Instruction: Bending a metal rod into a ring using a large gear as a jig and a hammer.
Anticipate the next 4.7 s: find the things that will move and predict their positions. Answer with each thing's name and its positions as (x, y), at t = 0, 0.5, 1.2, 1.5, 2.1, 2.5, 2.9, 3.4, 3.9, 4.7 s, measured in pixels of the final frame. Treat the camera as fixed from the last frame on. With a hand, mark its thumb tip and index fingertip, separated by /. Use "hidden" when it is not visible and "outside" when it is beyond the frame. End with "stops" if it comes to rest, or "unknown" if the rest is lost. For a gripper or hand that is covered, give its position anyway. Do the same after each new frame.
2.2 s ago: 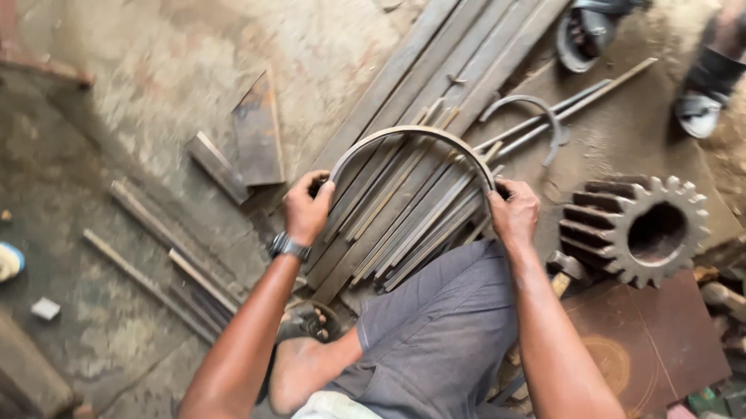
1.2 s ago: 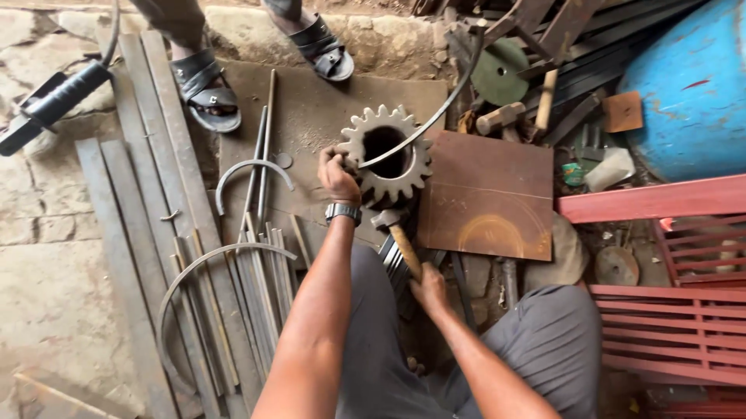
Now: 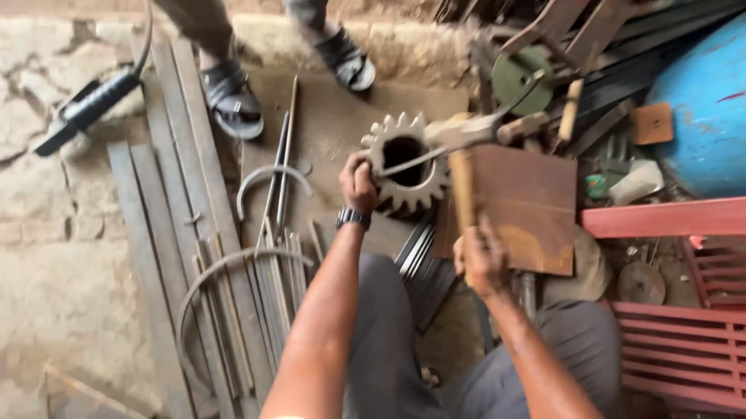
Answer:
large curved metal rod: (457, 144) (467, 144) (441, 161) (394, 174) (214, 267) (209, 272) (205, 276) (213, 266) (225, 258) (209, 273)
wooden-handled hammer: (464, 192) (437, 190) (421, 288) (373, 244) stops
left hand: (362, 164)/(371, 161) (355, 157)/(364, 158) (382, 198)/(384, 214) (329, 239)/(339, 257) (194, 368)/(179, 369) (199, 378)/(182, 378) (204, 379)/(190, 379) (188, 330)/(166, 326) (187, 302)/(189, 299) (176, 326)/(165, 316)
right hand: (466, 233)/(466, 211) (441, 225)/(451, 207) (445, 287)/(459, 272) (462, 237)/(499, 213) (311, 259)/(306, 242) (310, 263)/(305, 245) (309, 260)/(308, 246) (314, 258)/(315, 244) (314, 256)/(317, 246) (310, 261)/(315, 244)

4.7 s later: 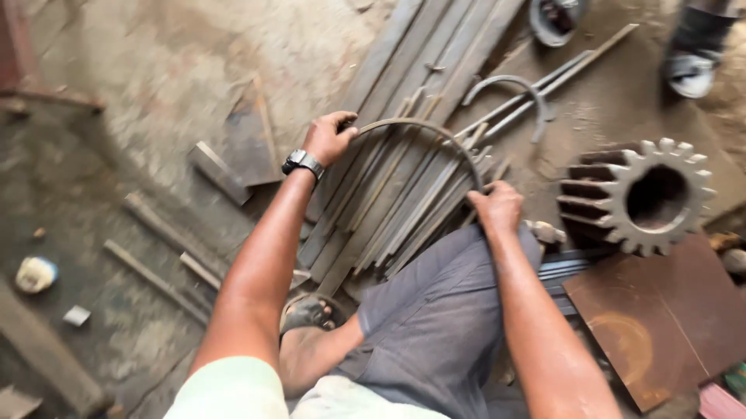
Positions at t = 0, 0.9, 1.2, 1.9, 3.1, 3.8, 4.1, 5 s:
large curved metal rod: (408, 121) (400, 114) (412, 115) (424, 123) (432, 128) (422, 136) (453, 181) (675, 245)
wooden-handled hammer: (542, 235) (542, 235) (542, 235) (542, 235) (542, 235) (511, 283) (512, 283) outside
left hand: (354, 130)/(353, 115) (340, 154)/(332, 141) (339, 147)/(336, 142) (378, 129)/(381, 115) (401, 121)/(406, 120) (334, 169)/(336, 148) (416, 169)/(414, 147) (675, 168)/(630, 167)
right hand: (471, 193)/(485, 186) (472, 190)/(485, 187) (472, 193)/(484, 188) (475, 190)/(486, 182) (474, 189)/(481, 183) (484, 327)/(500, 320) (506, 314)/(526, 302) outside

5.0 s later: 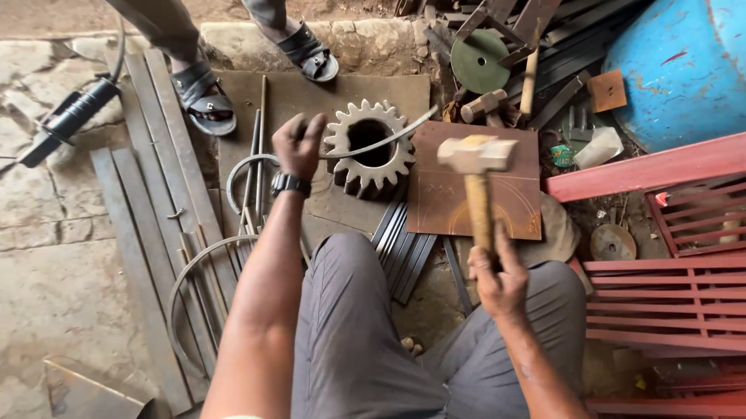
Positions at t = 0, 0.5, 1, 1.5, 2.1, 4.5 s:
large curved metal rod: (382, 143) (379, 140) (381, 133) (305, 183) (206, 266) hidden
wooden-handled hammer: (479, 204) (405, 161) (435, 217) (404, 201) stops
left hand: (321, 118)/(308, 141) (326, 116)/(312, 137) (275, 154)/(298, 144) (252, 254)/(266, 266) (183, 349)/(169, 348) unknown
right hand: (477, 252)/(497, 218) (409, 194)/(423, 165) (423, 255)/(436, 236) (389, 230)/(408, 201) (290, 253)/(288, 243) unknown

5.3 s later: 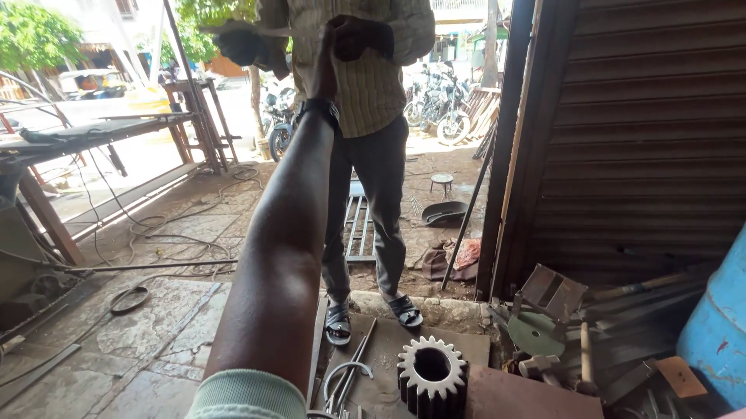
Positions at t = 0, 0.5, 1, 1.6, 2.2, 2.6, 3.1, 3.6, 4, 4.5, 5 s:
left hand: (329, 36)/(302, 58) (303, 84)/(291, 92) outside outside outside outside outside outside outside outside outside

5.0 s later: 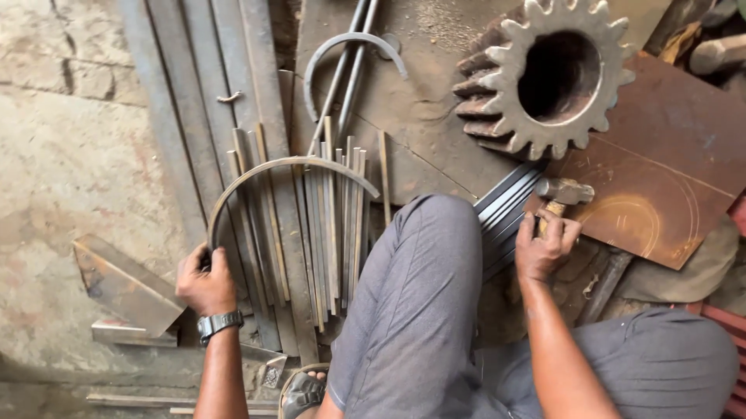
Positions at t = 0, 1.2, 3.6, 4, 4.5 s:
large curved metal rod: (277, 163) (243, 126) hidden outside outside
wooden-handled hammer: (550, 218) (519, 210) hidden outside outside
left hand: (219, 248)/(207, 243) (215, 270)/(204, 254) unknown
right hand: (529, 216)/(542, 212) (501, 207)/(524, 193) (511, 246)/(515, 219) outside outside

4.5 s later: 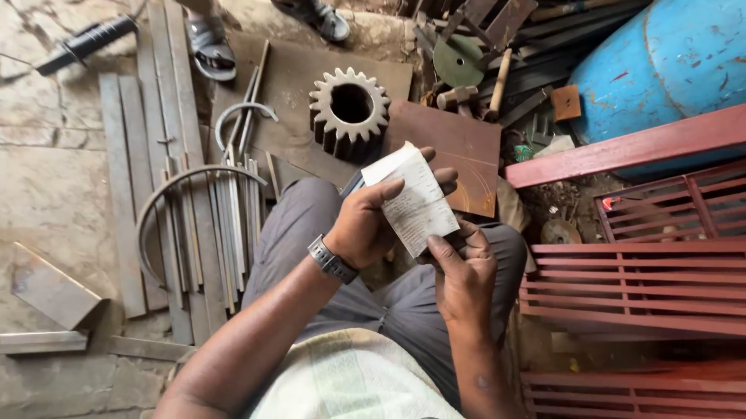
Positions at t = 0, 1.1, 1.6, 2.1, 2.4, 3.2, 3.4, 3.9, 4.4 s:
white paper receipt: (410, 200) (420, 224) (417, 223) (418, 226) (415, 220) (398, 192) (393, 183) (405, 199) (411, 219)
left hand: (399, 181)/(433, 152) (403, 181)/(440, 171) (403, 183)/(442, 187) (399, 184)/(437, 186) (384, 174)/(430, 175) (372, 165)/(420, 172) (378, 170)/(421, 178) (395, 192)/(418, 204) (394, 204)/(410, 192)
right hand: (436, 238)/(443, 221) (450, 259)/(442, 245) (451, 259)/(443, 253) (450, 264)/(443, 261) (448, 268)/(441, 264) (453, 270)/(448, 274) (428, 284)/(426, 290) (434, 233)/(428, 221) (426, 226)/(423, 221)

